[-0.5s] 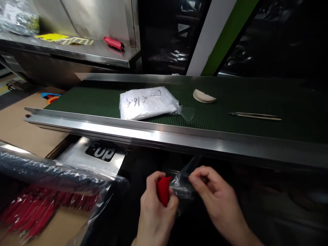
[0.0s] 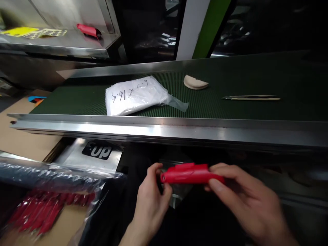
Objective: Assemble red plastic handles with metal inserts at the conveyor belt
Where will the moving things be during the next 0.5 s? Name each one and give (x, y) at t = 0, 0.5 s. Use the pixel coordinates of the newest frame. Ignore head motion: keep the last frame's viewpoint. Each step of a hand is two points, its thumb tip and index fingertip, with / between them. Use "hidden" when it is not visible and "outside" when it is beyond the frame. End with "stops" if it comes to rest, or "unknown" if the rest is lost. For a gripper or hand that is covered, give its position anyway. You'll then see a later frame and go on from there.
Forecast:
red plastic handle: (191, 175) (193, 189)
small clear plastic bag: (167, 179) (170, 172)
left hand: (166, 182)/(164, 169) (168, 173)/(167, 176)
right hand: (210, 184)/(206, 181) (220, 218)/(206, 207)

